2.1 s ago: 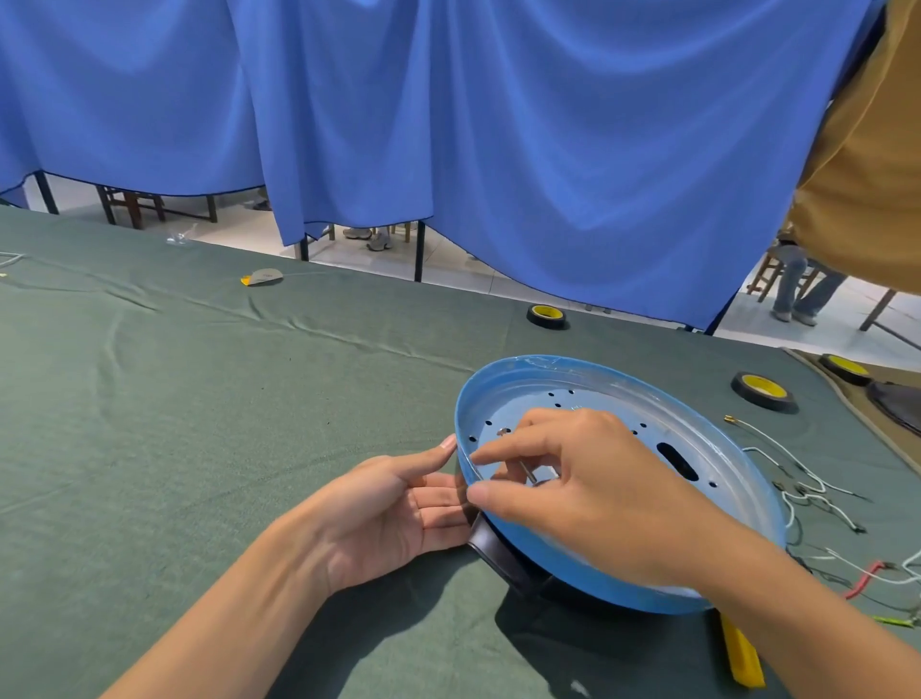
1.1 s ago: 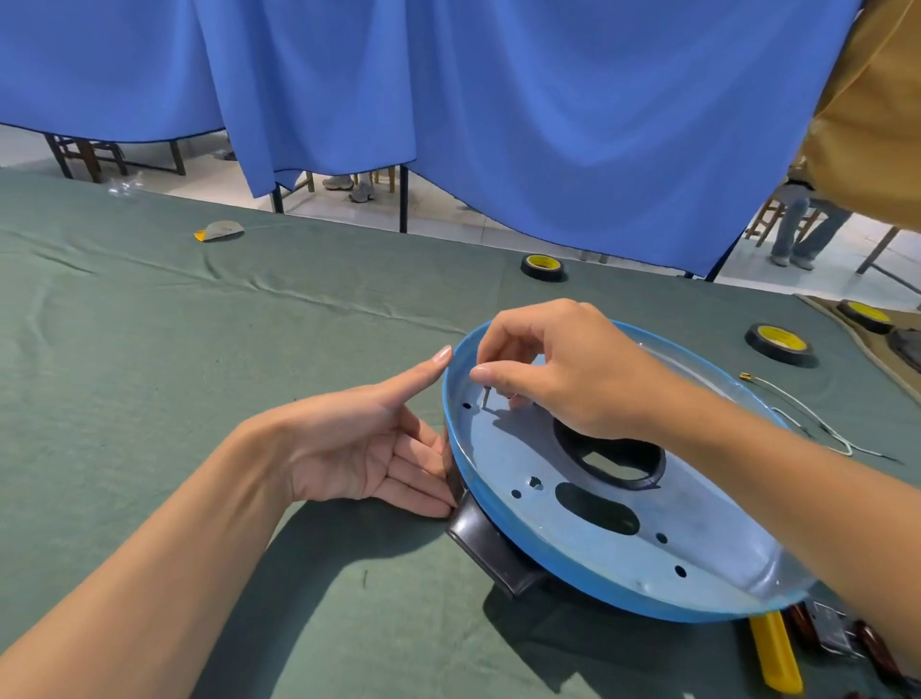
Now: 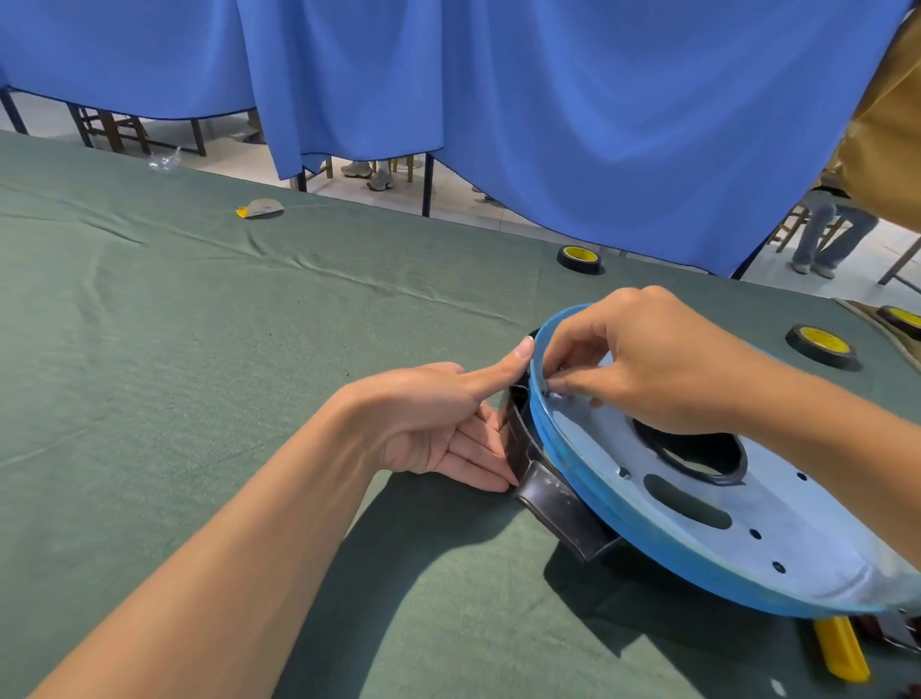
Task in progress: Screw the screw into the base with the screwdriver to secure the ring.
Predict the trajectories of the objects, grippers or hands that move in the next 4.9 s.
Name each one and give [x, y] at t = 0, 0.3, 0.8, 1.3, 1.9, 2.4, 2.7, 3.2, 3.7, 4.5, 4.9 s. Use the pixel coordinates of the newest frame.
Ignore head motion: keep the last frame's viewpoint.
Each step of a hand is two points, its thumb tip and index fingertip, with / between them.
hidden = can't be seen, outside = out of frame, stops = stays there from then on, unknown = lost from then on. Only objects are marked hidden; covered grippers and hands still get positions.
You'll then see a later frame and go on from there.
round blue metal pan with holes: [712, 464] [711, 463] [706, 458] [690, 462] [690, 465] [687, 455] [676, 453] [684, 456] [683, 454] [680, 437] [648, 426]
small metal screw: [547, 388] hidden hidden hidden hidden [525, 384] [518, 381] [521, 382] [523, 382] [522, 399] [522, 399]
left hand: [539, 352]/[511, 439] [521, 330]/[501, 438] [524, 351]/[506, 434] [520, 339]/[508, 433] [519, 336]/[511, 438] [521, 337]/[514, 434] [517, 333]/[512, 432] [518, 333]/[513, 433] [517, 335]/[511, 437] [545, 357]/[498, 423] [526, 379]/[490, 425]
right hand: [542, 381]/[536, 387] [542, 373]/[541, 392] [558, 359]/[546, 374] [523, 351]/[522, 377] [519, 379]/[517, 360] [520, 377]/[510, 379] [519, 373]/[506, 375] [507, 372]/[527, 387] [520, 381]/[510, 383] [771, 355]/[759, 380] [818, 537]/[848, 510]

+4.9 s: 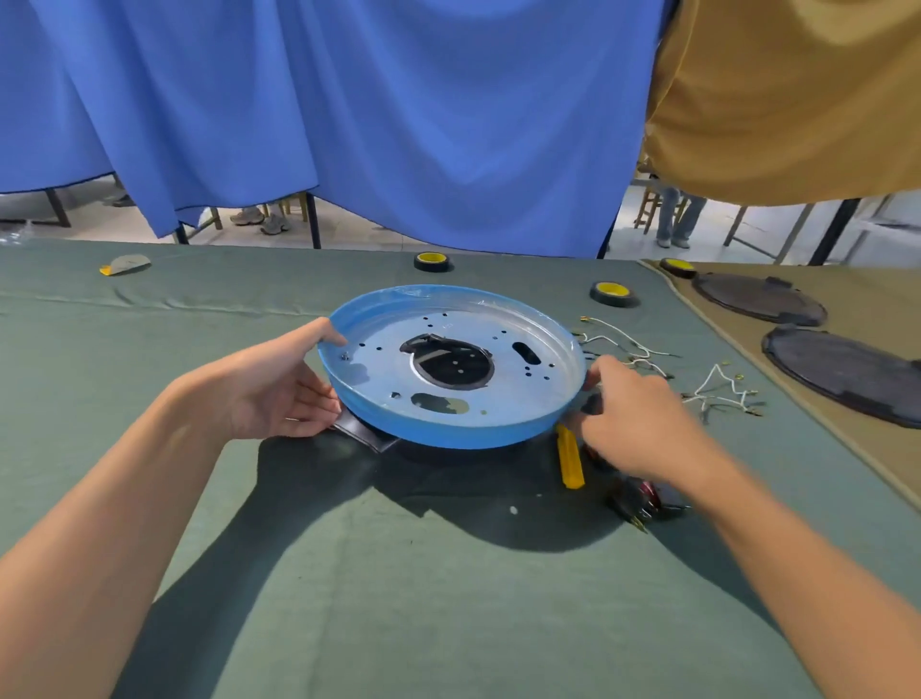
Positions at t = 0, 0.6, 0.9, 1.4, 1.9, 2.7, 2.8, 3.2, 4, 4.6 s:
small metal screw: [347, 357] [347, 357] [347, 357] [347, 357] [347, 357] [331, 364] [332, 364] [335, 366] [338, 380] [340, 378]
yellow-handled screwdriver: [567, 441] [569, 425] [598, 335] [420, 260] [337, 269] [324, 275] [323, 276] [334, 282] [330, 304] [331, 302]
left hand: [349, 349]/[337, 393] [350, 356]/[326, 403] [348, 348]/[327, 404] [335, 325]/[318, 409] [332, 325]/[316, 406] [337, 331]/[316, 405] [335, 329]/[316, 405] [338, 332]/[316, 407] [333, 342]/[329, 413] [340, 350]/[346, 346]
right hand: [564, 411]/[583, 389] [550, 425]/[594, 332] [594, 335]/[624, 283] [422, 232]/[450, 196] [336, 243]/[342, 207] [303, 253]/[328, 233] [290, 247]/[339, 243] [295, 253]/[340, 242] [318, 279]/[330, 269] [319, 270]/[324, 248]

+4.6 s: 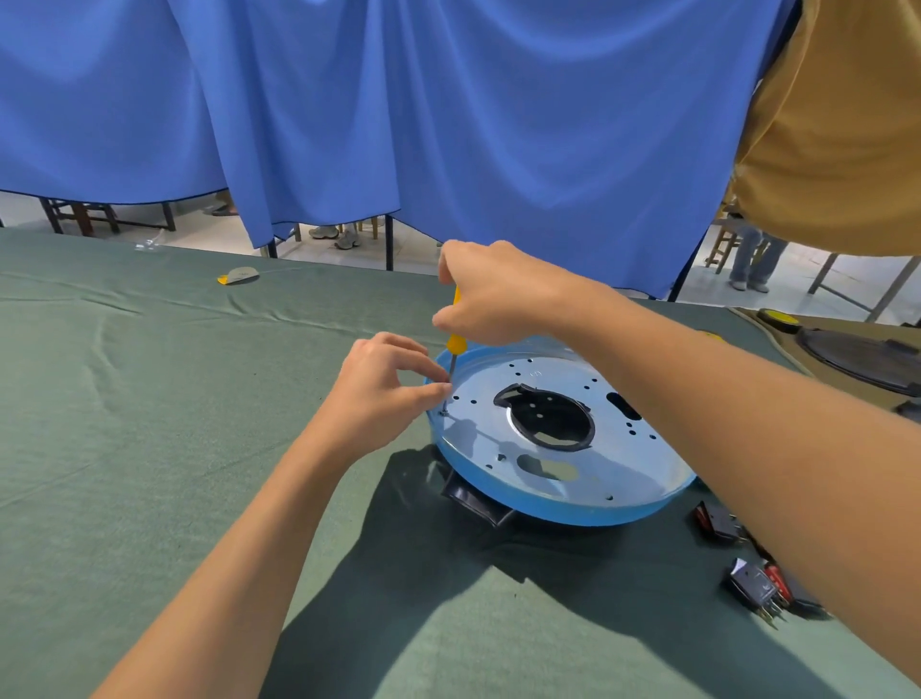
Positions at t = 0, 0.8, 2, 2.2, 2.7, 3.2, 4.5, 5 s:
left hand: [448, 384]/[455, 380] [459, 370]/[464, 367] [449, 368]/[461, 383] [460, 370]/[455, 383] [456, 373]/[453, 386] [456, 373]/[446, 387] [459, 368]/[454, 374] [451, 363]/[447, 371]
right hand: [443, 306]/[446, 284] [408, 313]/[424, 288] [423, 317]/[432, 309] [414, 305]/[450, 297] [415, 300]/[463, 288] [410, 306]/[447, 293] [415, 303]/[454, 292] [410, 311]/[437, 296]

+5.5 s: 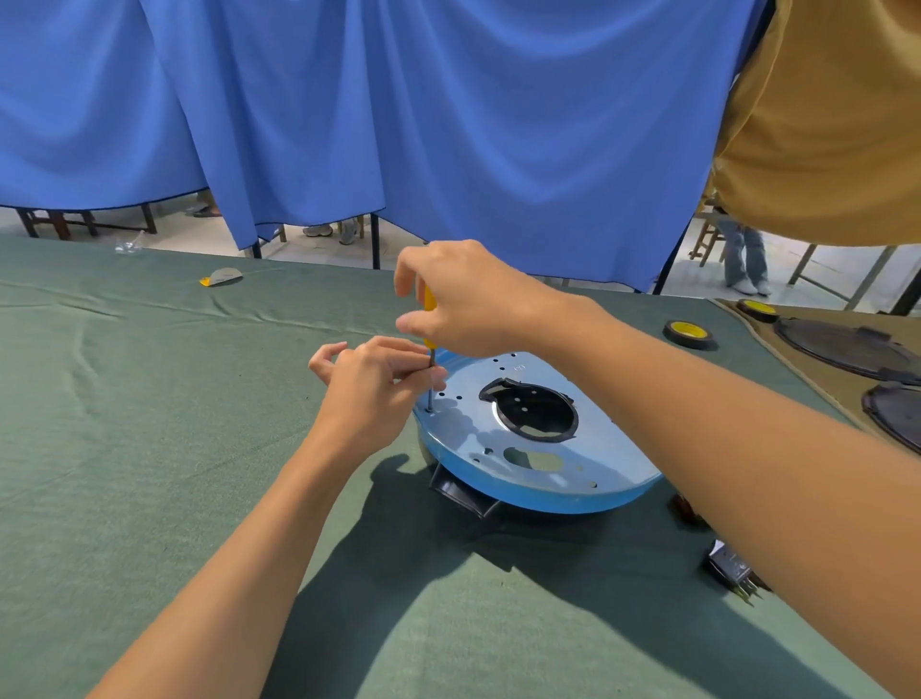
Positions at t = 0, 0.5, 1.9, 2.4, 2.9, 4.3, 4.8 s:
left hand: [435, 363]/[438, 375] [442, 379]/[457, 380] [450, 373]/[454, 371] [445, 378]/[447, 382] [446, 377]/[445, 379] [447, 384]/[456, 388] [446, 384]/[454, 391]
right hand: [400, 313]/[404, 295] [416, 314]/[415, 297] [403, 295]/[445, 288] [408, 299]/[442, 286] [410, 316]/[427, 305] [440, 308]/[437, 335] [424, 335]/[431, 340]

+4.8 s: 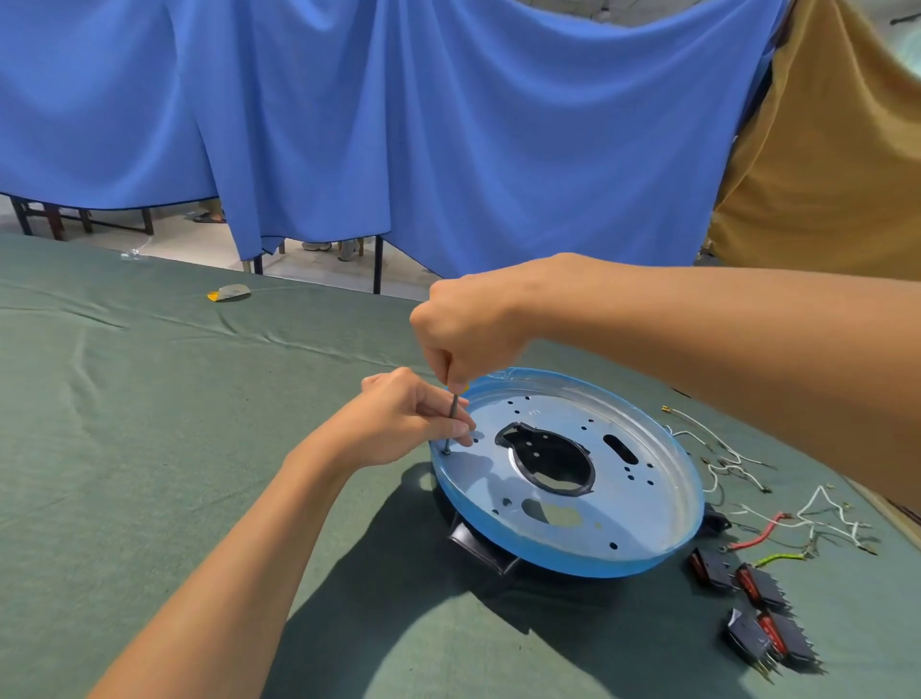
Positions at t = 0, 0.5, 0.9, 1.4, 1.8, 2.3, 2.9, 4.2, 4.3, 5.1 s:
left hand: [464, 427]/[472, 436] [476, 430]/[478, 429] [414, 386]/[427, 367] [460, 386]/[476, 411] [452, 408]/[461, 425] [437, 407]/[431, 433] [446, 393]/[446, 421] [439, 406]/[455, 421] stops
right hand: [451, 379]/[458, 385] [457, 361]/[471, 381] [445, 401]/[460, 380] [445, 377]/[463, 387] [444, 384]/[455, 380] [444, 371]/[460, 380] [441, 388]/[465, 378] [435, 364]/[468, 362] [441, 373]/[462, 365] [457, 362]/[479, 374]

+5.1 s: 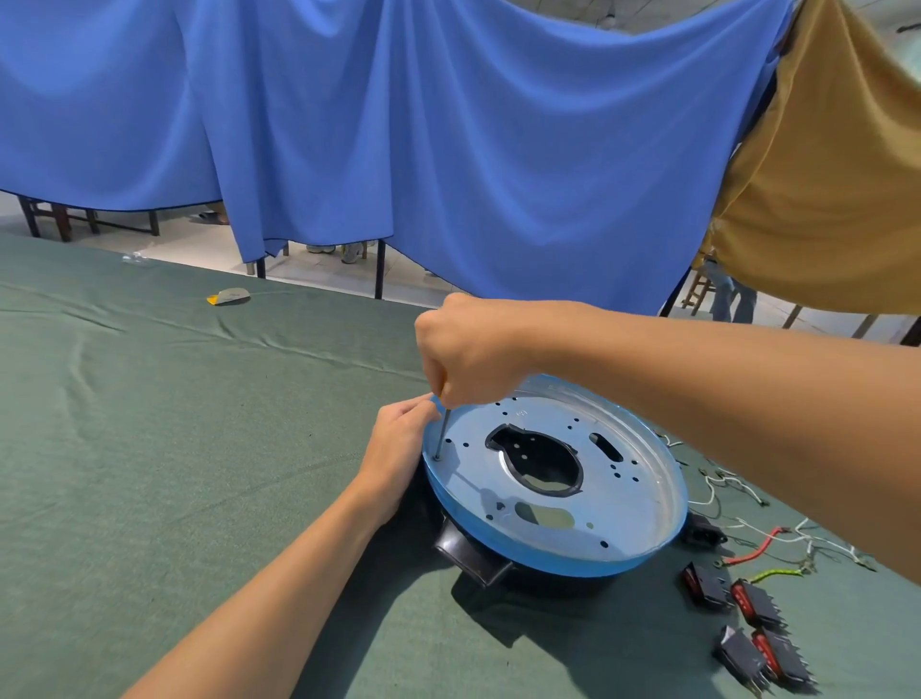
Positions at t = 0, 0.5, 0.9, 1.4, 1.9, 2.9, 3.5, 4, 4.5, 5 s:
yellow-handled screwdriver: [446, 409] [457, 399] [444, 393] [457, 397] [445, 396] stops
right hand: [451, 372]/[472, 385] [457, 373]/[470, 394] [461, 375]/[467, 389] [456, 395]/[465, 383] [431, 378]/[459, 370] [437, 359]/[469, 358] [459, 377]/[477, 370] [432, 366]/[475, 374] [429, 377]/[447, 363] [441, 359]/[462, 369]

